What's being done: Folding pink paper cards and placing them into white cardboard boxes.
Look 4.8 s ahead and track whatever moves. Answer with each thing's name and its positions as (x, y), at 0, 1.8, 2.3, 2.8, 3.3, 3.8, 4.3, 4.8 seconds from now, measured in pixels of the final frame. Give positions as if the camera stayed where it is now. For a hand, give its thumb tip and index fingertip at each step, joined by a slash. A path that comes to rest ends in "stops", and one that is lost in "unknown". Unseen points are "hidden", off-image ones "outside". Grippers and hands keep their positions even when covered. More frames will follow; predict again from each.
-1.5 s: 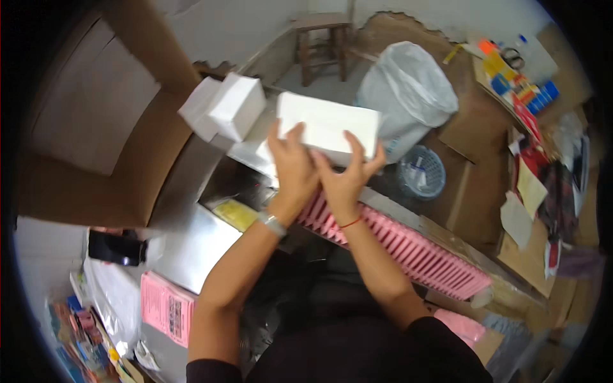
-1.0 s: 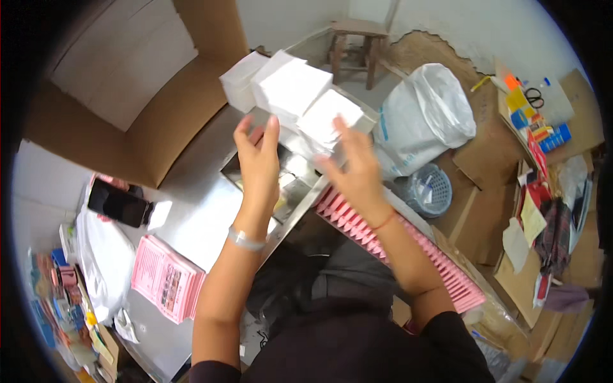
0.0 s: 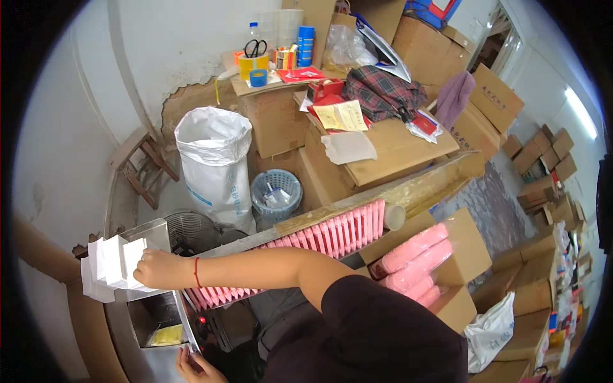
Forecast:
pink printed card sleeve: hidden outside outside (193, 345) (181, 366) (178, 352) (167, 345) (158, 314)
folded white tissues: hidden hidden hidden (137, 267) (186, 362) hidden hidden hidden
left hand: (188, 355)/(181, 349) outside outside (216, 358)/(200, 356) (216, 368)/(198, 366) (208, 357)/(188, 366) (209, 351)/(182, 337) outside
right hand: (148, 279)/(150, 275) (150, 270)/(136, 260) (151, 272)/(141, 265) (148, 270)/(130, 265) (181, 344)/(168, 344) (153, 276)/(140, 271) (186, 343)/(182, 340) (154, 285)/(145, 280)

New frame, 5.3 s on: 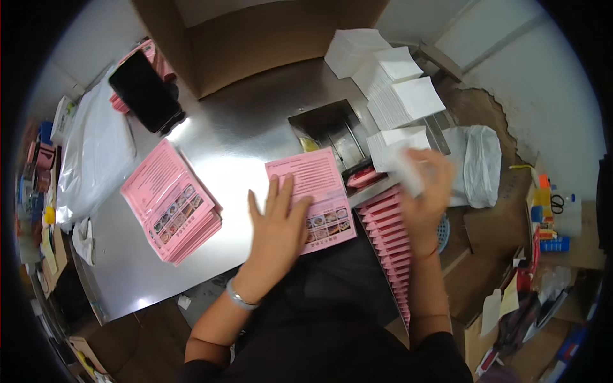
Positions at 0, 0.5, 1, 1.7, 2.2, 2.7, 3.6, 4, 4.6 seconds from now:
pink printed card sleeve: (311, 201) (294, 191) (304, 199) (361, 158) (361, 158) hidden hidden hidden hidden
pink printed card sleeve: (168, 199) (168, 199) (168, 199) (168, 194) (288, 198) (291, 184) (307, 194) (318, 206) (341, 160)
folded white tissues: (409, 172) (298, 190) hidden hidden hidden hidden hidden hidden hidden
folded white tissues: hidden hidden hidden hidden (407, 151) (282, 186) hidden hidden hidden
left hand: (302, 222)/(303, 198) (296, 223)/(300, 200) (300, 229)/(296, 200) (225, 210)/(198, 175) (272, 204)/(263, 198) (280, 221)/(277, 204) (288, 220)/(289, 196) (292, 224)/(299, 196) (236, 216)/(218, 188)
right hand: (394, 180)/(395, 155) (379, 162)/(382, 143) (408, 163)/(408, 139) (386, 148)/(394, 139) (404, 158)/(406, 140) (285, 202)/(282, 191) (385, 160)/(391, 144) (395, 171)/(399, 149) (357, 152)/(360, 143)

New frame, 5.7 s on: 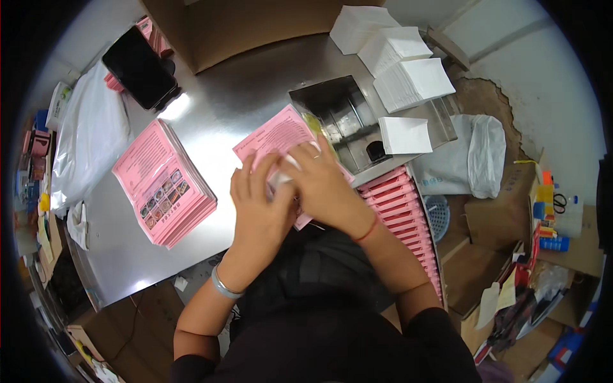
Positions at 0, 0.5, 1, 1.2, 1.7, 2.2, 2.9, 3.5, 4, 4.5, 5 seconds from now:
stack of white tissues: (413, 84) (413, 84) (413, 84) (413, 84) (413, 84) (413, 84) (413, 84) (413, 84) (413, 84) (399, 102) (393, 110)
short stack of white tissues: (405, 136) (405, 136) (405, 136) (405, 136) (405, 136) (405, 136) (405, 136) (405, 136) (459, 95) hidden hidden
pink printed card sleeve: (283, 161) (291, 157) (311, 138) (329, 134) (329, 134) hidden hidden hidden hidden hidden hidden
pink printed card sleeve: (161, 180) (161, 180) (161, 180) (161, 180) (301, 176) (280, 165) (302, 179) (325, 134) (358, 129) hidden hidden
pink printed card sleeve: hidden hidden hidden hidden (157, 185) (157, 185) (157, 185) (157, 185) (162, 183) (229, 158) (285, 169)
folded white tissues: hidden hidden hidden hidden (398, 136) (287, 168) hidden hidden hidden hidden hidden
folded white tissues: hidden hidden hidden hidden hidden hidden hidden hidden hidden (416, 87) (293, 169)
left hand: (285, 202)/(288, 181) (310, 194)/(292, 156) (324, 206)/(349, 172) (217, 184)/(197, 165) (318, 209)/(300, 180) (287, 207)/(281, 185) (300, 208)/(294, 178) (254, 218)/(236, 178) (176, 211)/(159, 194) (239, 186)/(222, 174) (274, 204)/(272, 180)
right hand: (306, 173)/(290, 159) (394, 144)/(395, 128) (310, 160)/(310, 154) (352, 135)/(356, 127) (396, 148)/(400, 131) (295, 186)/(278, 174) (426, 95)/(421, 71) (341, 136)/(341, 128) (432, 112)/(445, 97) (408, 96)/(406, 85) (296, 187)/(286, 163)

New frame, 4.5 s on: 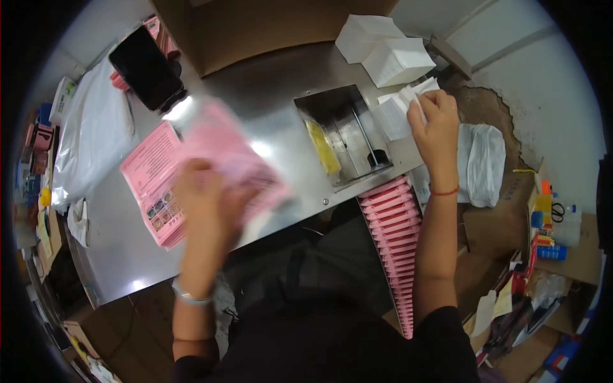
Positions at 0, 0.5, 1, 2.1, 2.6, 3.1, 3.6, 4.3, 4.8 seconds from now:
pink printed card sleeve: (233, 163) (288, 175) (279, 170) (311, 147) (357, 141) (357, 141) hidden hidden hidden
pink printed card sleeve: hidden (163, 185) (163, 185) (163, 185) (170, 178) (305, 189) (298, 177) (310, 180) (363, 139)
folded white tissues: (420, 98) (296, 175) hidden hidden hidden hidden hidden hidden hidden
folded white tissues: hidden hidden hidden hidden hidden (411, 141) (298, 173) hidden hidden
left hand: (242, 191)/(226, 178) (276, 209)/(275, 185) (307, 195)/(286, 154) (323, 216)/(351, 189) (186, 187)/(162, 164) (306, 211)/(302, 183) (297, 214)/(307, 187) (289, 210)/(297, 174) (181, 189)/(162, 178)
right hand: (411, 106)/(410, 95) (299, 193)/(289, 169) (407, 124)/(411, 110) (315, 164)/(314, 156) (399, 115)/(404, 103) (395, 149)/(392, 127) (381, 130)/(385, 114) (315, 223)/(302, 204) (387, 115)/(391, 104)

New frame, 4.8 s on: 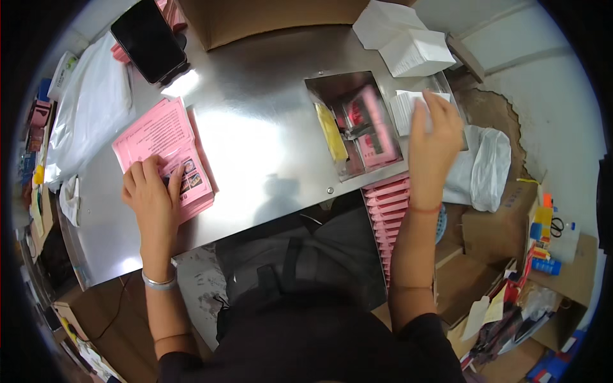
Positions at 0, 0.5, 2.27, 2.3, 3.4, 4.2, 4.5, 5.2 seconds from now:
pink printed card sleeve: (163, 158) (308, 175) (369, 126) (369, 126) hidden hidden hidden hidden
pink printed card sleeve: hidden (232, 142) (293, 161) (295, 161) (291, 152) (341, 129) (341, 129) hidden
pink printed card sleeve: hidden (157, 167) (157, 167) (157, 167) (157, 167) (157, 167) (194, 146) (307, 169)
left hand: (177, 168)/(158, 155) (305, 203)/(301, 175) (293, 185)/(290, 151) (293, 184)/(286, 151) (310, 180)/(300, 137) (211, 177)/(192, 154) (197, 162)/(186, 160) (285, 190)/(288, 165)
right hand: (399, 106)/(404, 95) (407, 148)/(402, 125) (404, 131)/(409, 118) (406, 134)/(410, 119) (404, 140)/(411, 124) (376, 122)/(378, 115) (400, 135)/(406, 123) (399, 138)/(405, 126)

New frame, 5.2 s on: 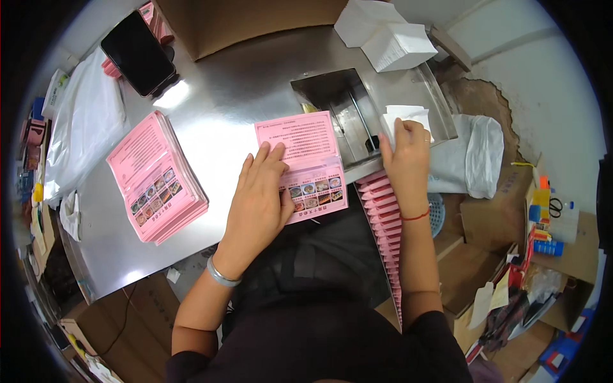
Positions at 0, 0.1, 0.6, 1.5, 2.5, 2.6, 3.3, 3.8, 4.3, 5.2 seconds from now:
stack of white tissues: (406, 120) (406, 120) (406, 120) (406, 120) (406, 120) (406, 120) (281, 183) (421, 50) hidden hidden
stack of white tissues: (398, 47) (398, 47) (398, 47) (398, 47) (398, 47) (398, 47) (398, 47) (398, 47) (398, 53) (404, 120)
pink printed card sleeve: (302, 168) (303, 167) (294, 156) (298, 168) (322, 116) (333, 128) (333, 128) hidden hidden hidden
pink printed card sleeve: (153, 176) (153, 176) (153, 176) (153, 176) (153, 176) (153, 176) (153, 176) (153, 176) (162, 169) (297, 164)
left hand: (281, 190)/(283, 165) (281, 190)/(282, 163) (269, 197)/(273, 165) (295, 192)/(287, 164) (323, 211)/(326, 183) (291, 197)/(276, 176) (265, 190)/(235, 151) (194, 190)/(170, 153) (157, 194)/(152, 171) (291, 186)/(290, 165)
right hand: (391, 132)/(397, 119) (391, 134)/(396, 120) (309, 206)/(293, 188) (393, 136)/(396, 121) (327, 120)/(330, 117) (370, 112)/(371, 107) (279, 193)/(304, 142) (417, 54)/(418, 51) (398, 39)/(416, 24) (426, 122)/(431, 101)

